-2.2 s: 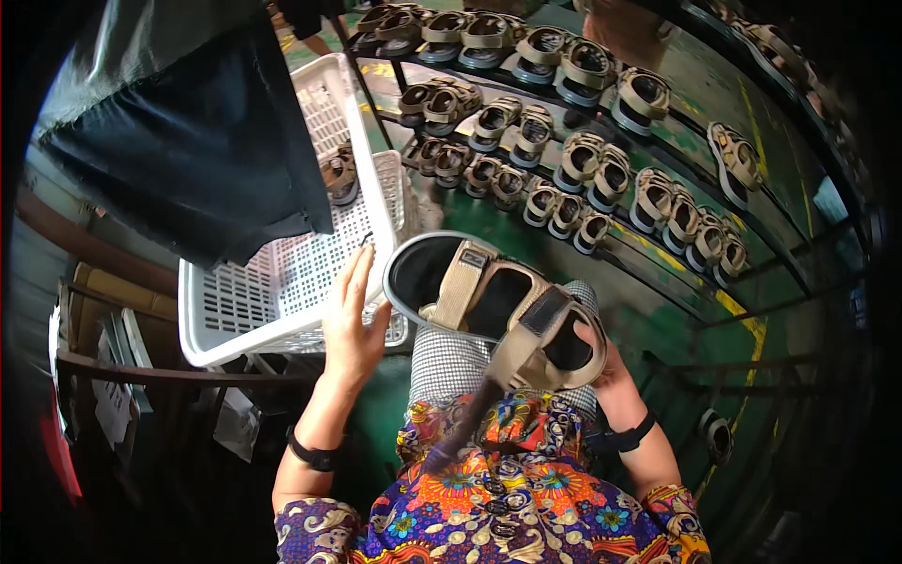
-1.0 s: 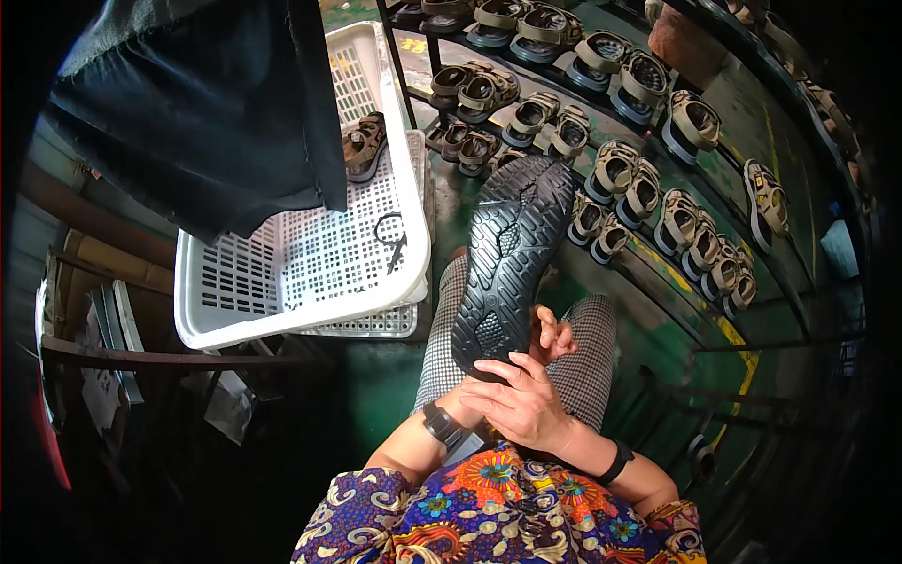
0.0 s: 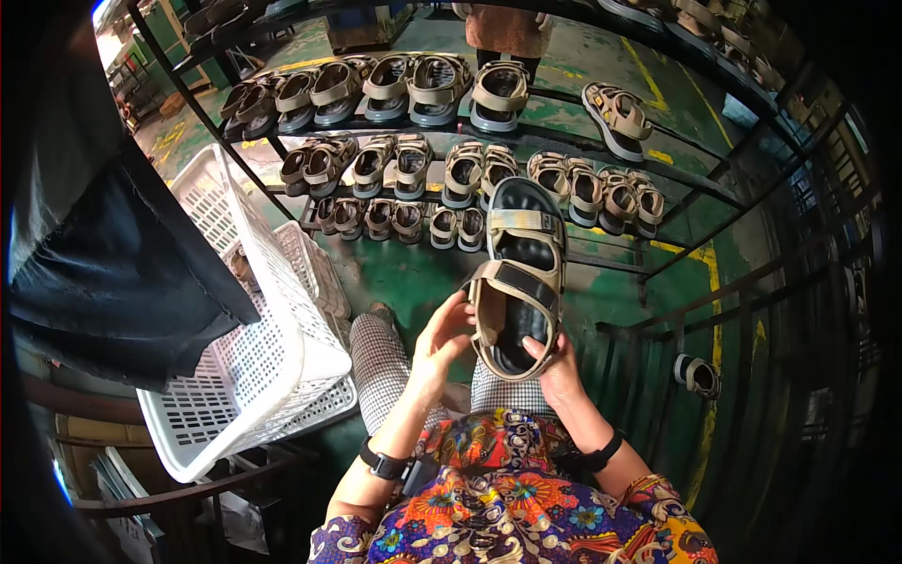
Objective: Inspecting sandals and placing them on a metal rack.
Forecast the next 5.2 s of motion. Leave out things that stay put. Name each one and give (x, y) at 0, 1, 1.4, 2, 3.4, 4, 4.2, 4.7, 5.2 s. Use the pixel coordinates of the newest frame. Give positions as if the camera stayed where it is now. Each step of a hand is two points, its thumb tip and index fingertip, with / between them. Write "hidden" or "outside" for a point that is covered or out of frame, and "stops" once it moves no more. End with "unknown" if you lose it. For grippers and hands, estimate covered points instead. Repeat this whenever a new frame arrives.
beige strap sandal with black sole: (520, 279) (577, 164) (569, 106) hidden hidden hidden hidden hidden hidden
beige strap sandal with black sole: (242, 271) hidden hidden (245, 249) (451, 287) (382, 327) (369, 340) (380, 326) (401, 271)
left hand: (467, 339)/(460, 293) (507, 243)/(509, 226) (371, 283)/(384, 272) (244, 270)/(235, 261) (422, 382)/(420, 358) (409, 337)/(429, 328) (392, 342)/(413, 333) (404, 351)/(423, 338) (410, 321)/(407, 314)
right hand: (525, 344)/(535, 314) (582, 213)/(587, 199) (586, 124)/(585, 126) (658, 164)/(659, 148) (483, 339)/(459, 305) (439, 401)/(419, 384) (420, 412)/(400, 405) (427, 417)/(406, 400) (454, 359)/(466, 306)

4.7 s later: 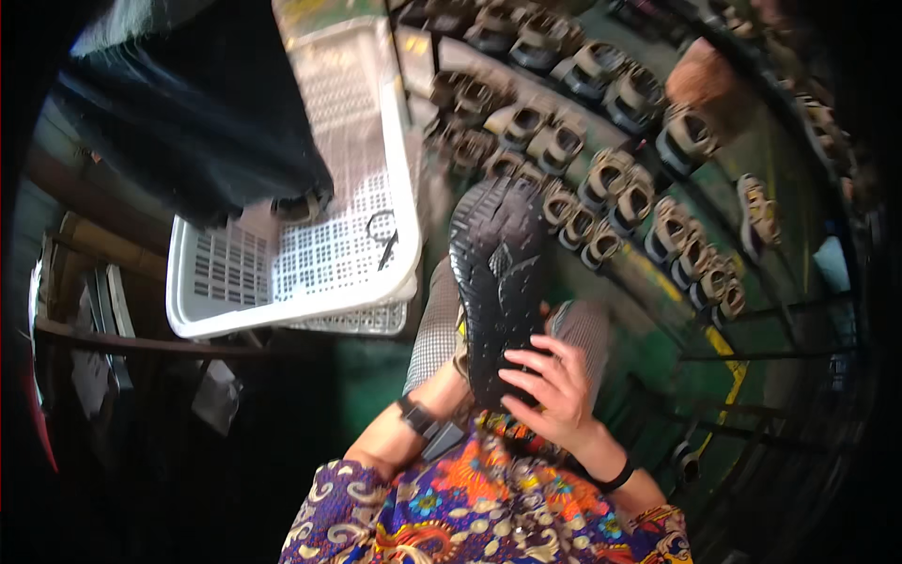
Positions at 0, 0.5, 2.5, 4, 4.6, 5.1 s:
beige strap sandal with black sole: (500, 289) (551, 249) hidden hidden hidden hidden
beige strap sandal with black sole: (297, 206) (297, 206) (332, 204) (594, 314) (600, 313) (578, 311)
left hand: (504, 322)/(528, 320) (526, 298)/(524, 288) (309, 191)/(312, 196) (543, 312)/(547, 312) (483, 291)/(476, 309) (570, 346)/(567, 335)
right hand: (509, 401)/(507, 378) (557, 357)/(601, 317) (800, 374)/(812, 365) (577, 366)/(575, 331) (596, 366)/(610, 334) (574, 362)/(599, 332)

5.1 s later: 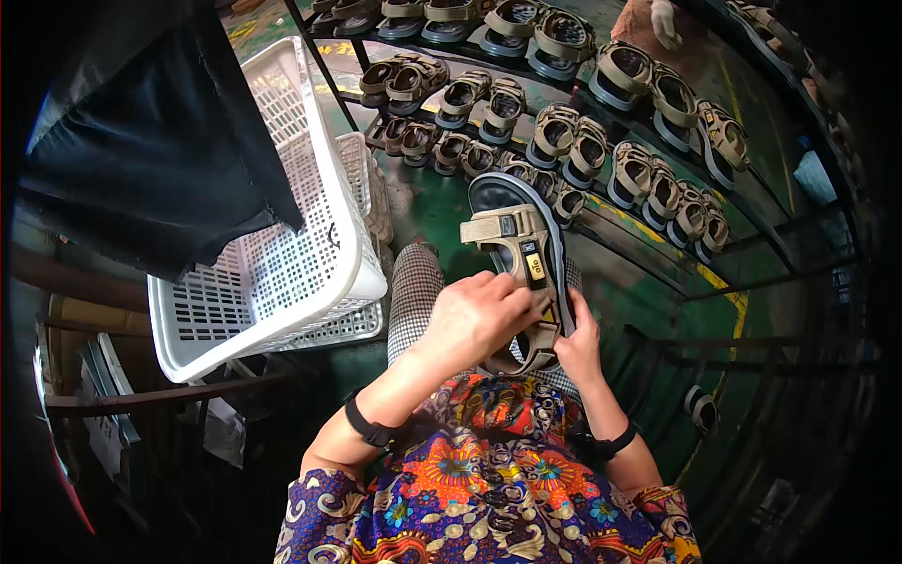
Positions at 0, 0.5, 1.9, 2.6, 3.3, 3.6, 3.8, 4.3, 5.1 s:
beige strap sandal with black sole: (521, 271) (473, 284) (544, 245) (819, 449) hidden hidden hidden hidden hidden
left hand: (523, 310)/(516, 299) (466, 303)/(478, 290) (501, 252)/(511, 225) (561, 311)/(567, 303) (437, 272)/(448, 258) (390, 256)/(398, 234) (367, 259)/(381, 239) (355, 254)/(366, 240) (352, 237)/(357, 230)
right hand: (540, 325)/(561, 288) (480, 367)/(466, 337) (535, 349)/(582, 302) (769, 486)/(784, 465) unknown

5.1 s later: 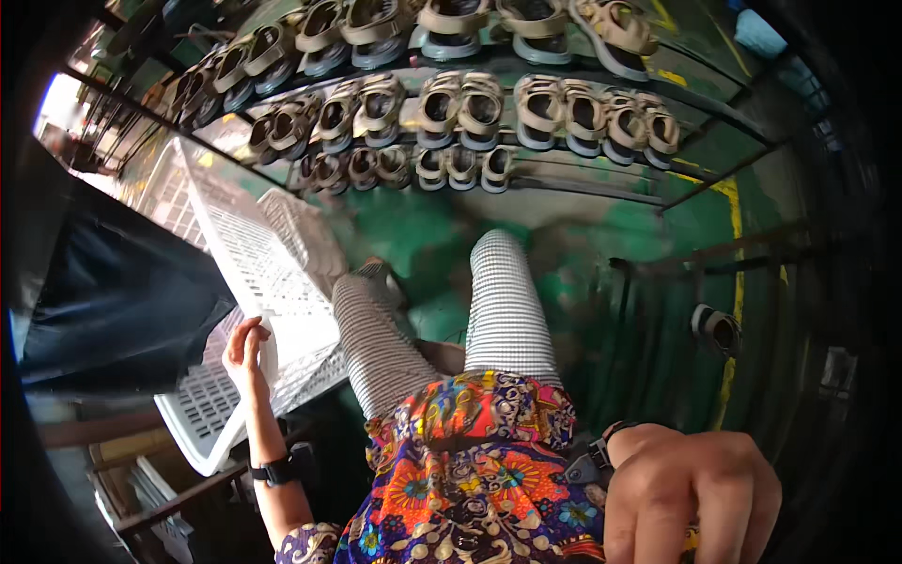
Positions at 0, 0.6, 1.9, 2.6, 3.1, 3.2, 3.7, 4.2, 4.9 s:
beige strap sandal with black sole: hidden hidden (242, 330) (262, 330) (236, 317) (228, 320) (201, 330) (401, 299) (380, 271)
left hand: (254, 331)/(258, 321) (260, 330)/(263, 320) (232, 348)/(228, 348) (265, 331)/(267, 336) (236, 317)/(241, 322) (216, 322)/(223, 328) (204, 420)/(205, 384) (383, 387)/(399, 350) (410, 368)/(383, 336)

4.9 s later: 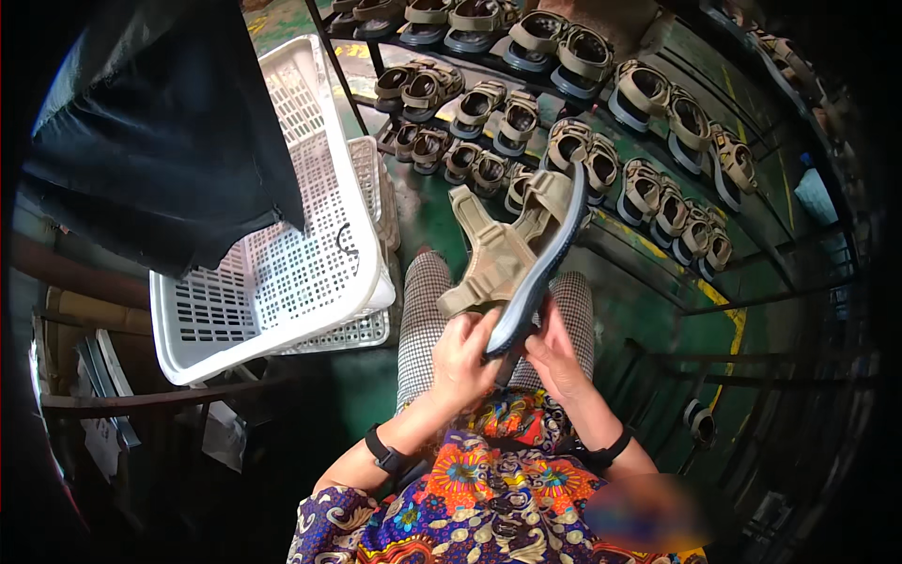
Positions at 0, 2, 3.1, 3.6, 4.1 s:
beige strap sandal with black sole: (519, 257) (551, 343) (531, 342) stops
left hand: (502, 354)/(498, 314) (548, 306)/(552, 297) (510, 319)/(512, 315) (522, 330)/(524, 322) (530, 341)/(530, 315)
right hand: (534, 331)/(542, 290) (586, 345)/(585, 321) (534, 338)/(536, 321) (532, 340)/(531, 320) (583, 310)/(592, 296)

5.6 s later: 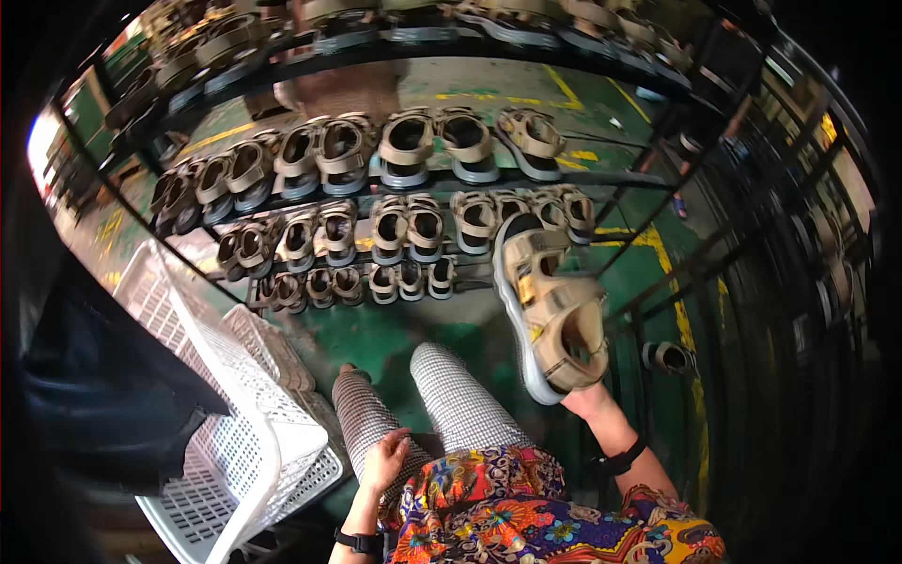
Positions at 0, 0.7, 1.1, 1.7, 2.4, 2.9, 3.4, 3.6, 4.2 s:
beige strap sandal with black sole: (551, 307) (544, 316) (534, 319) (574, 308) (611, 314) (633, 317) (672, 326) (685, 330) (697, 326)
left hand: (405, 441)/(405, 433) (409, 442)/(408, 434) (409, 442)/(409, 432) (395, 415)/(393, 401) (399, 421)/(398, 409) (391, 417)/(392, 409) stops
right hand: (569, 363)/(550, 345) (540, 394)/(517, 354) (531, 390)/(515, 372) (564, 367)/(549, 337) (596, 364)/(584, 335) (622, 355)/(606, 330) (650, 361)/(643, 334) (653, 362)/(654, 335) (675, 359)/(671, 331)

